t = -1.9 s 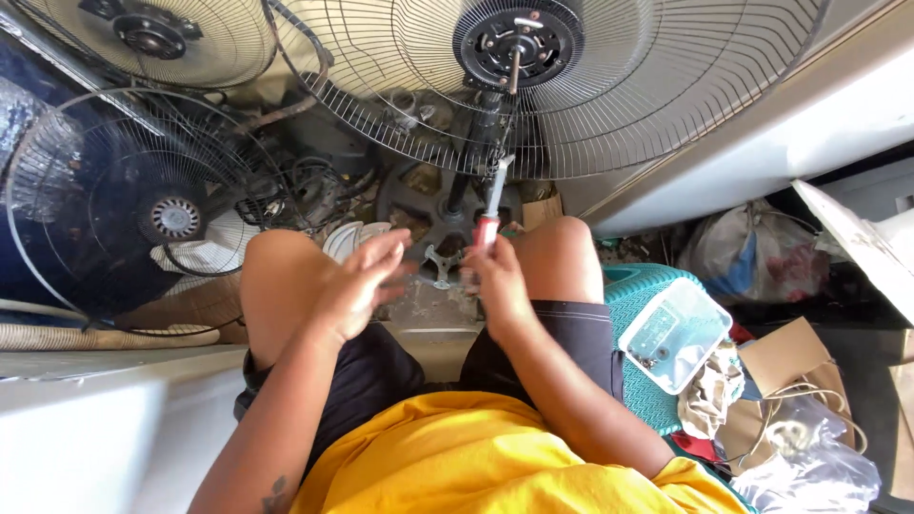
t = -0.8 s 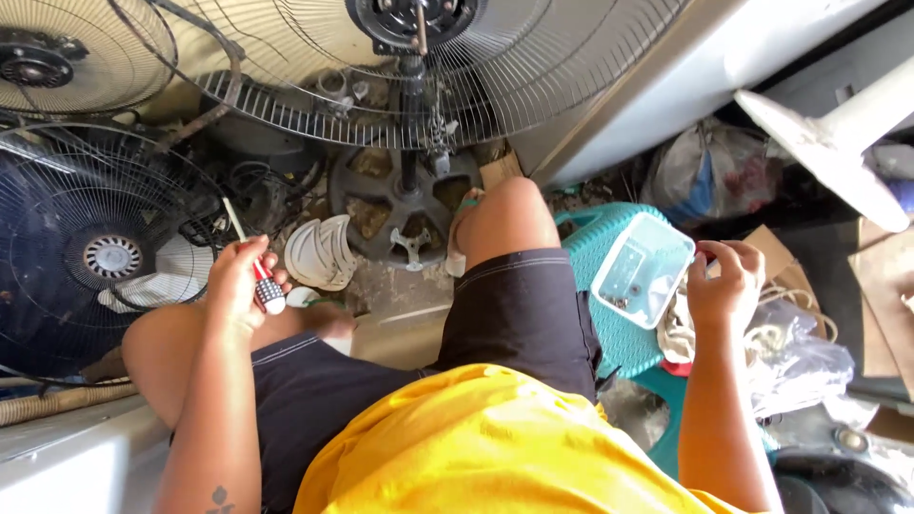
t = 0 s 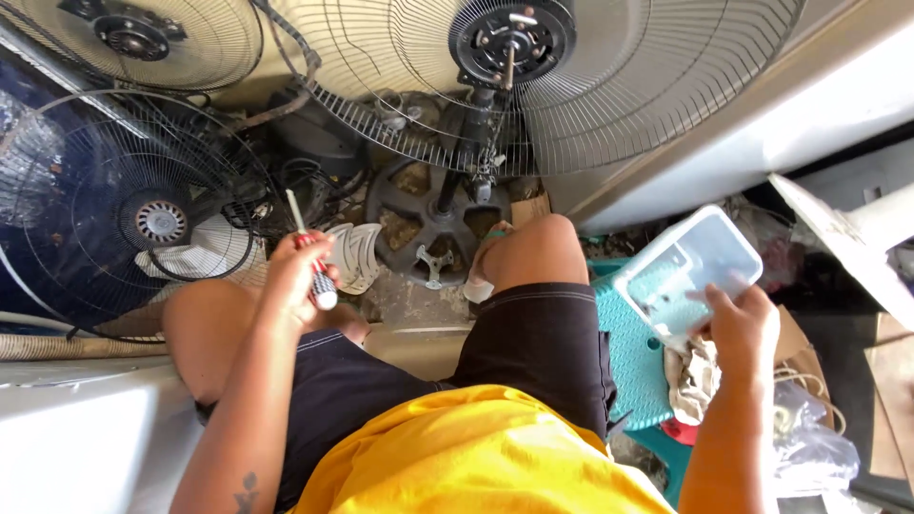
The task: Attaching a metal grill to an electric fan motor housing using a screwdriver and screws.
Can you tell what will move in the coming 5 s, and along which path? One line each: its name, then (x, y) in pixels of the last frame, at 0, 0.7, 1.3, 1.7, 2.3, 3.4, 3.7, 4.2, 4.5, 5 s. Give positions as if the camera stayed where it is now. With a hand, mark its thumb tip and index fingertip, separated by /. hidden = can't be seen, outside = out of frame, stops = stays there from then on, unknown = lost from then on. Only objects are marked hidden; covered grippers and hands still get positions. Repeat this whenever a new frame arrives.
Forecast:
red-handled screwdriver: (311, 257) (347, 248) (338, 243) (348, 241) (354, 244) (404, 267) stops
clear plastic container of screws: (688, 274) (422, 248) (402, 225) (414, 228) (417, 231) (445, 281) (448, 288) stops
left hand: (334, 238)/(323, 236) (388, 255)/(360, 236) (378, 242)/(349, 237) (384, 243)/(357, 235) (392, 244)/(368, 240) (431, 274)/(417, 273) (433, 282)/(420, 276) stops
right hand: (703, 289)/(713, 292) (446, 236)/(455, 212) (448, 221)/(443, 211) (432, 230)/(428, 233) (428, 246)/(430, 255) (438, 212)/(445, 198) (430, 221)/(437, 204) (437, 223)/(444, 203) (439, 222)/(444, 206) (430, 224)/(434, 209)

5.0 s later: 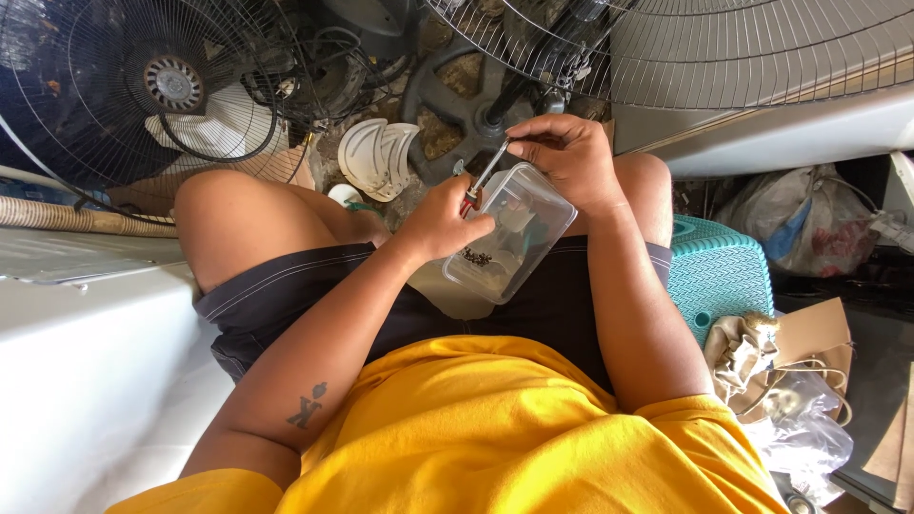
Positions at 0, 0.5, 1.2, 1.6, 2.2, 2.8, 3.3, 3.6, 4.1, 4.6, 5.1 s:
red-handled screwdriver: (471, 196) (472, 196) (470, 198) (472, 196) (471, 193) (471, 193) (467, 189) (446, 168) stops
clear plastic container of screws: (511, 233) (512, 233) (511, 234) (513, 234) (513, 231) (511, 231) (510, 223) (505, 189) (538, 180) (780, 291) (718, 332)
small screw: (507, 140) (507, 142) (508, 144) (512, 143) (516, 135) (508, 135) (502, 135) (460, 92) (444, 77) (441, 76) (447, 84)
left hand: (496, 225)/(479, 213) (496, 226)/(479, 213) (491, 227)/(477, 212) (491, 226)/(480, 210) (484, 221)/(482, 205) (492, 224)/(476, 207) (490, 218)/(476, 199) (476, 191)/(464, 177) (485, 167)/(465, 157) (467, 170)/(457, 164) (467, 179)/(459, 171)
right hand: (510, 150)/(517, 132) (509, 152)/(515, 134) (512, 150)/(510, 134) (514, 149)/(510, 138) (527, 137)/(519, 112) (508, 148)/(512, 140) (553, 109)/(533, 113) (536, 183)/(547, 165) (573, 182)/(575, 191) (798, 314)/(789, 321) (745, 334)/(753, 342)

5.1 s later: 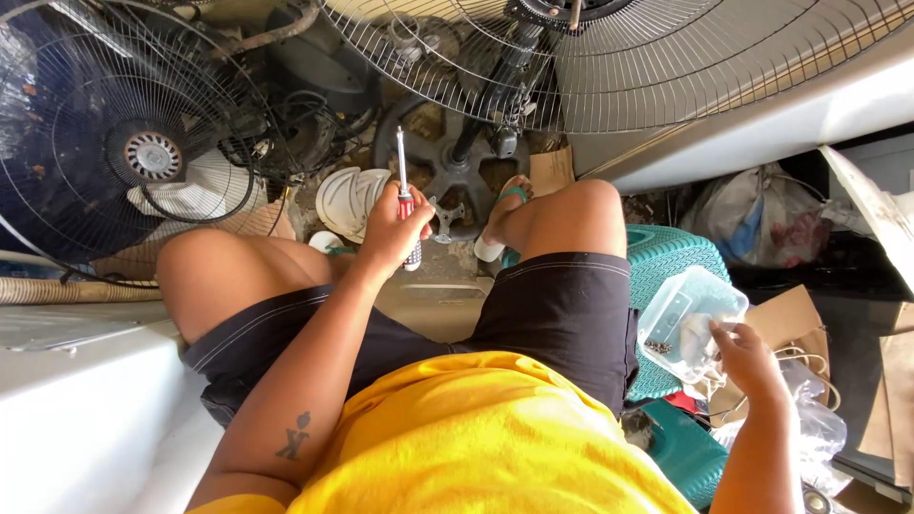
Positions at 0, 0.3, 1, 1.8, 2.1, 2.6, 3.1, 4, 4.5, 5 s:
red-handled screwdriver: (406, 198) (418, 214) (534, 172) (613, 123) (611, 118) (610, 118) (611, 115) (614, 112) (620, 111) (628, 104)
small screw: (400, 130) (407, 135) (531, 88) (626, 35) (622, 29) (621, 30) (620, 25) (625, 22) (625, 19) (630, 14)
round black wire fan grill: (586, 21) (586, 21) (586, 21) (586, 21) outside outside outside outside stops
left hand: (430, 211)/(422, 204) (445, 220)/(441, 214) (508, 158)/(497, 115) (353, 70)/outside (344, 39)/outside (341, 26)/outside (332, 19)/(318, 2) stops
right hand: (716, 324)/(727, 330) (706, 297)/(728, 265) (529, 205)/(529, 189) (609, 144)/(606, 141) (609, 140)/(605, 138) (609, 139)/(605, 137) (608, 139)/(603, 136) (612, 132)/(606, 131) (604, 133)/(610, 133) (627, 113)/(614, 118)

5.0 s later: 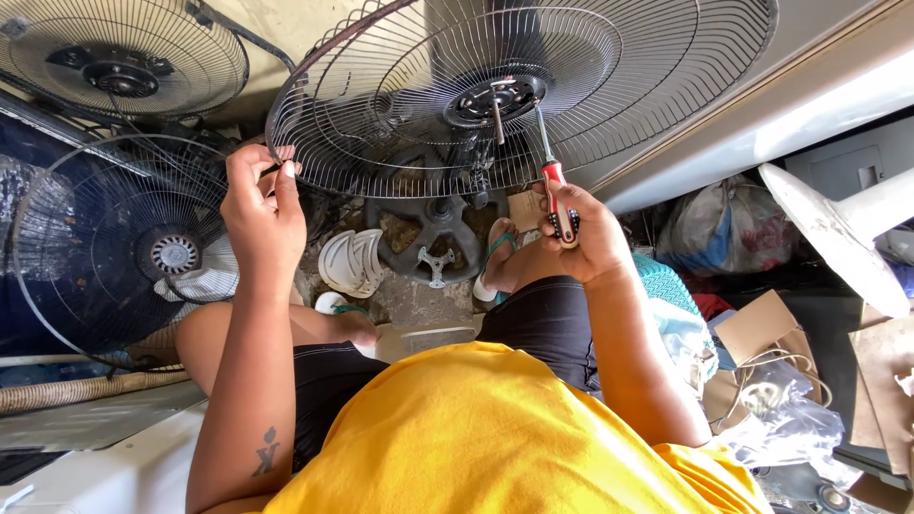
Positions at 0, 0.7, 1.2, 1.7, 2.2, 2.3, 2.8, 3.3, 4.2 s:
left hand: (285, 165)/(269, 155) (282, 163)/(267, 153) (278, 155)/(261, 145) (274, 144)/(251, 131) (271, 137)/(249, 125) stops
right hand: (552, 182)/(545, 184) (557, 179)/(559, 183) (554, 172)/(539, 190) (565, 173)/(529, 190) (555, 168)/(522, 190) (553, 169)/(518, 189) (552, 172)/(533, 190) (560, 166)/(521, 187) (534, 193)/(540, 199)

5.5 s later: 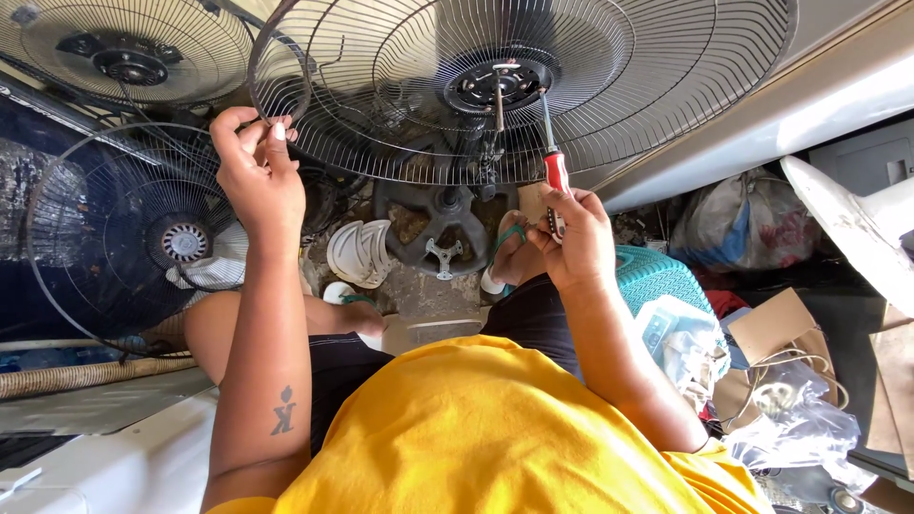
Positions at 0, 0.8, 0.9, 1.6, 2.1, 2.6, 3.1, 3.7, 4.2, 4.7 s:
left hand: (275, 128)/(253, 114) (277, 123)/(257, 109) (276, 123)/(256, 108) (275, 124)/(255, 109) (277, 122)/(255, 104) (275, 125)/(255, 107) (276, 125)/(255, 109) (272, 121)/(257, 105) (271, 123)/(263, 114) (270, 122)/(272, 116)
right hand: (551, 182)/(561, 194) (572, 162)/(545, 188) (554, 170)/(549, 191) (568, 167)/(545, 192) (570, 159)/(540, 186) (559, 170)/(524, 180) (545, 170)/(531, 182) (560, 178)/(542, 191) (531, 180)/(540, 187) (544, 170)/(540, 187)

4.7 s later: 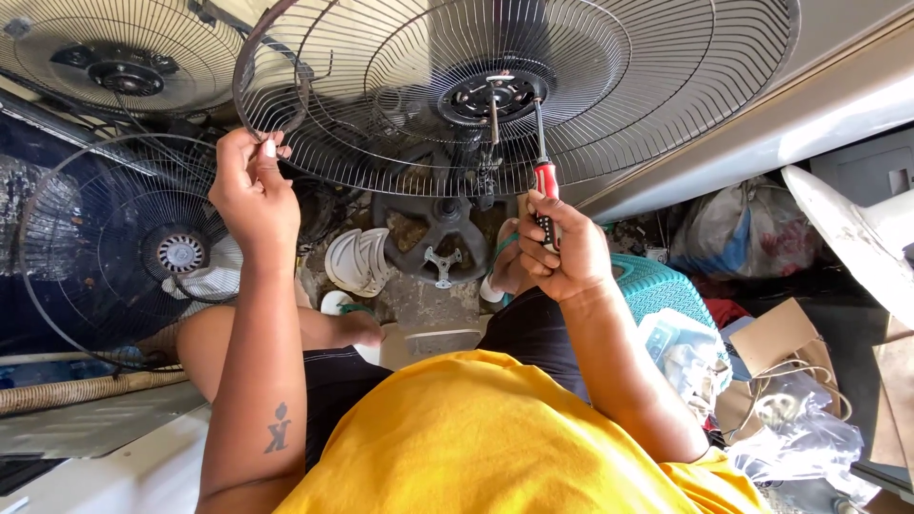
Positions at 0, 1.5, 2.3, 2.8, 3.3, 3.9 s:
red-handled screwdriver: (544, 174) (549, 178) (543, 182) (541, 183) (546, 204) (488, 222)
left hand: (263, 141)/(265, 136) (264, 136)/(267, 131) (262, 134)/(267, 129) (262, 135)/(267, 130) (264, 136)/(269, 131) (279, 159)/(279, 153)
right hand: (540, 189)/(536, 206) (529, 194)/(534, 208) (525, 196)/(533, 209) (528, 195)/(527, 205) (538, 216)/(531, 223) (486, 244)/(482, 239)

